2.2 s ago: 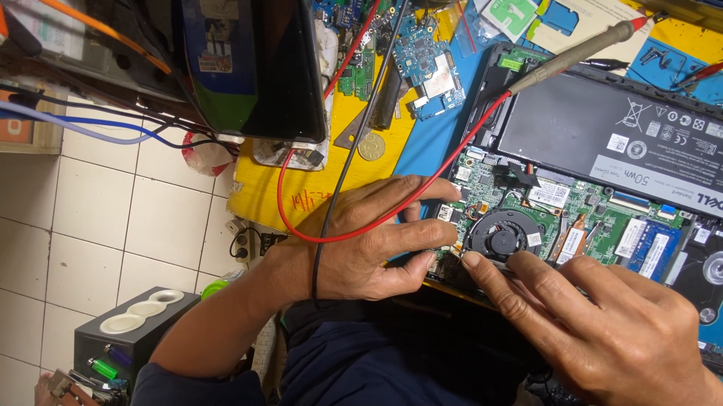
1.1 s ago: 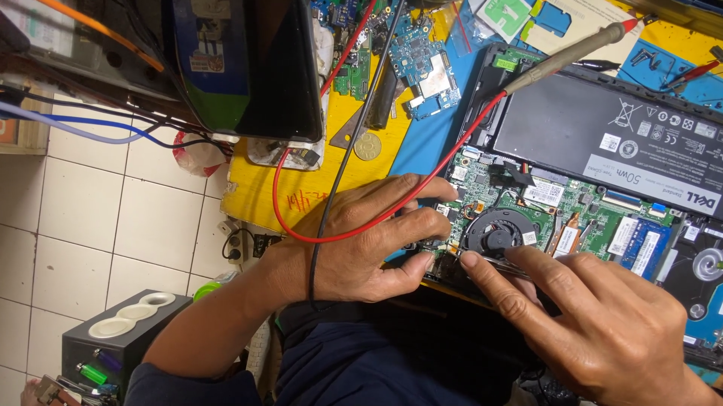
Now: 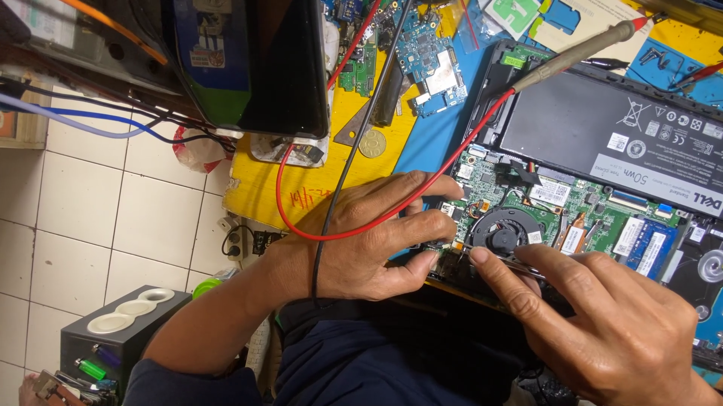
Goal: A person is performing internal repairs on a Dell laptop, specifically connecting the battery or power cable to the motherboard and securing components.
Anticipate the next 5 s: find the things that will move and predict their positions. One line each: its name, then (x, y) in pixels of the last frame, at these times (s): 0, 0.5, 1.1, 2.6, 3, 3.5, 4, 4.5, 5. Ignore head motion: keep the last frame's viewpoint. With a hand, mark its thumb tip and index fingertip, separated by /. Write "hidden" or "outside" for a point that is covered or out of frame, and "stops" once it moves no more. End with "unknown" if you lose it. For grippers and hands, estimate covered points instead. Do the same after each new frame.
curved metal tweezers: (517, 266) (510, 268) (507, 266) (510, 267) (513, 278) (531, 276) (575, 302) (563, 299) (549, 285)
small DC power jack with wire: hidden hidden hidden hidden hidden (433, 250) (430, 249) (419, 247) (419, 245)
left hand: (429, 247)/(441, 235) (430, 247)/(441, 235) (429, 247)/(439, 237) (425, 245)/(447, 237) (442, 243)/(439, 240) (447, 251)/(444, 240) (448, 251)/(445, 245) (442, 256)/(451, 224) (423, 251)/(424, 242)
right hand: (525, 281)/(476, 251) (524, 289)/(470, 254) (514, 270)/(463, 252) (531, 275)/(473, 252) (517, 299)/(472, 264) (540, 277)/(482, 255) (569, 303)/(529, 280) (555, 290)/(508, 269) (549, 283)/(502, 262)

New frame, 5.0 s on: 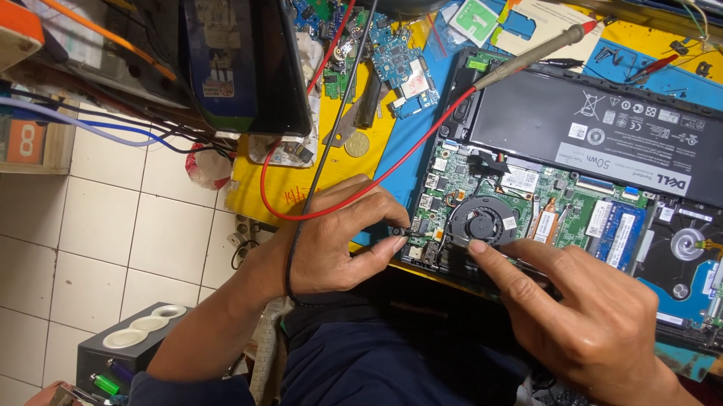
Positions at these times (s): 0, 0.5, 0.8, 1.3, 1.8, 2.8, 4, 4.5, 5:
curved metal tweezers: (517, 263) (520, 255) (484, 322) (436, 314) (420, 304) (435, 296) (438, 300) (421, 298) (429, 302)
small DC power jack with wire: (398, 231) (408, 238) (416, 251) (417, 258) (413, 254) stops
left hand: (401, 237)/(401, 228) (411, 245)/(419, 236) (412, 254)/(415, 246) (401, 258)/(416, 238) (397, 242)/(401, 230) (398, 260)/(406, 242) (394, 264)/(404, 235) (388, 266)/(404, 236) (398, 254)/(404, 235)
right hand: (518, 262)/(473, 244) (543, 258)/(544, 245) (457, 283)/(475, 263) (420, 272)/(428, 257) (425, 268)/(418, 257) (431, 258)/(441, 237) (414, 265)/(432, 254) (411, 254)/(432, 258) (414, 258)/(426, 249)

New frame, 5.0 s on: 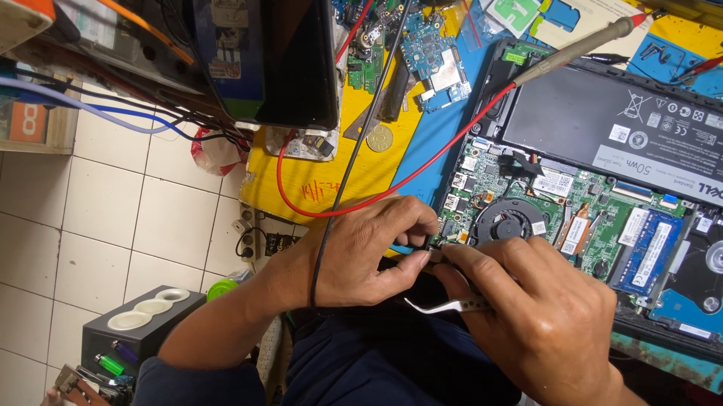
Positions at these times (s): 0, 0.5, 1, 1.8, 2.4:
curved metal tweezers: (454, 306) (452, 314) (551, 378) (444, 301) (491, 392)
left hand: (422, 254)/(429, 235) (421, 262)/(431, 244) (442, 259)/(436, 252) (435, 266)/(449, 251) (441, 259)/(463, 245)
right hand: (438, 259)/(452, 250) (454, 273)/(438, 251) (532, 321)/(541, 305) (458, 279)/(444, 249) (479, 337)/(478, 326)

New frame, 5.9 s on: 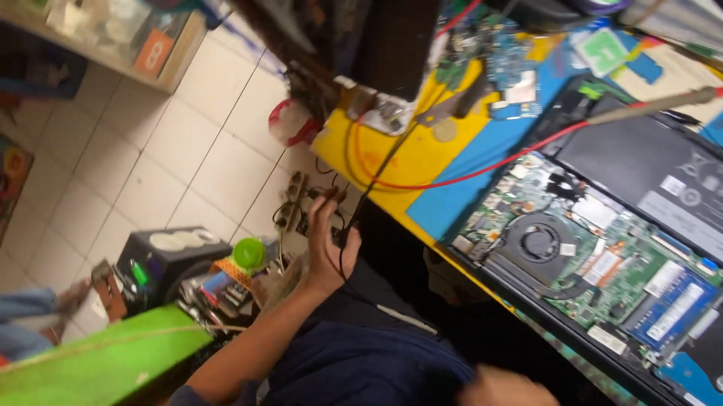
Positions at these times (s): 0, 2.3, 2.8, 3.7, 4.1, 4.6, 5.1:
small DC power jack with wire: (462, 244) (462, 244) (462, 244) (462, 244) (462, 244) (462, 244) (531, 236)
black charger cable with barrel plug and strap: hidden hidden (350, 266) (386, 229) (358, 238) (398, 206) (413, 203)
multimeter probe with black lead: (345, 231) (400, 184) stops

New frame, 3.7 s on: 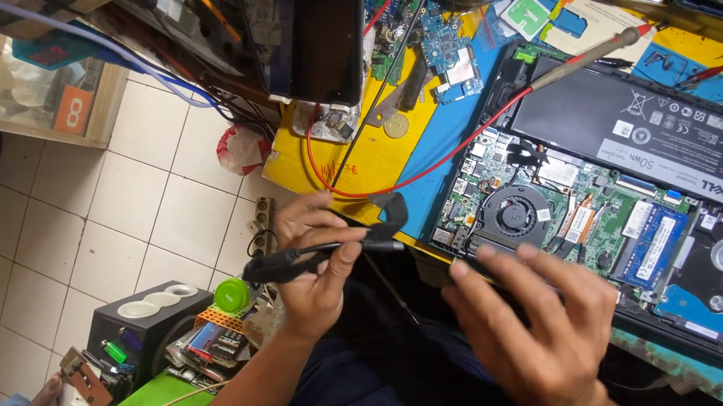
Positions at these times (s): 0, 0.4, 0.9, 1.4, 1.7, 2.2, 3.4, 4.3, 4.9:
black charger cable with barrel plug and strap: (322, 250) (294, 272) (333, 225) (346, 218) (347, 213) (350, 212) (421, 231) (420, 236) (410, 231)
left hand: (354, 249)/(360, 237) (330, 256)/(333, 245) (373, 222)/(380, 215) (383, 220)/(391, 213) (384, 213)/(396, 216) (386, 214)/(404, 212) (414, 228)/(419, 215) (428, 236)/(429, 219) (426, 236)/(427, 219)
right hand: (445, 291)/(455, 273) (452, 265)/(458, 243) (450, 258)/(456, 239) (451, 254)/(453, 238) (453, 250)/(454, 237) (410, 228)/(428, 217) (464, 255)/(461, 241) (481, 265)/(490, 253) (468, 263)/(464, 250)

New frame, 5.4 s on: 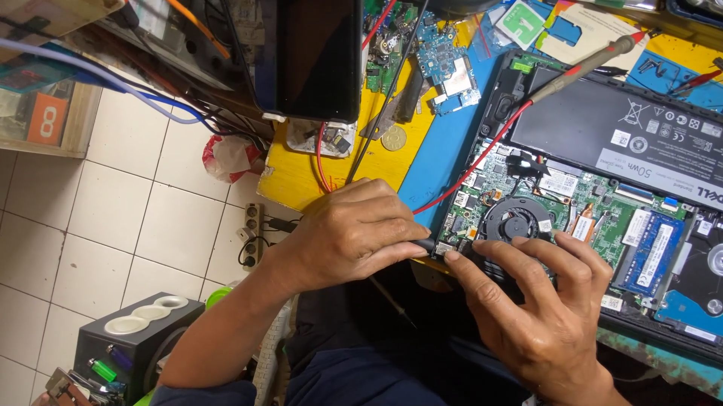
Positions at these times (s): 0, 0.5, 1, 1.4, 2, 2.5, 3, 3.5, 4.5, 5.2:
black charger cable with barrel plug and strap: (423, 244) (420, 244) (422, 245) (418, 244) (432, 247) (377, 230) (377, 230) (368, 228) (273, 307) (265, 284)
left hand: (428, 246)/(426, 229) (429, 245)/(421, 233) (424, 244)/(424, 229) (420, 246)/(423, 229) (416, 251)/(415, 235) (293, 242)/(299, 210) (322, 226)/(327, 221) (242, 219)/(264, 246) (200, 280)/(236, 265) (191, 267)/(224, 261)
right hand: (459, 270)/(453, 253) (450, 261)/(464, 237) (457, 264)/(451, 252) (460, 267)/(451, 252) (456, 272)/(451, 252) (469, 264)/(463, 247) (475, 268)/(470, 248) (394, 363)/(388, 335) (253, 360)/(263, 388) (314, 351)/(304, 296)

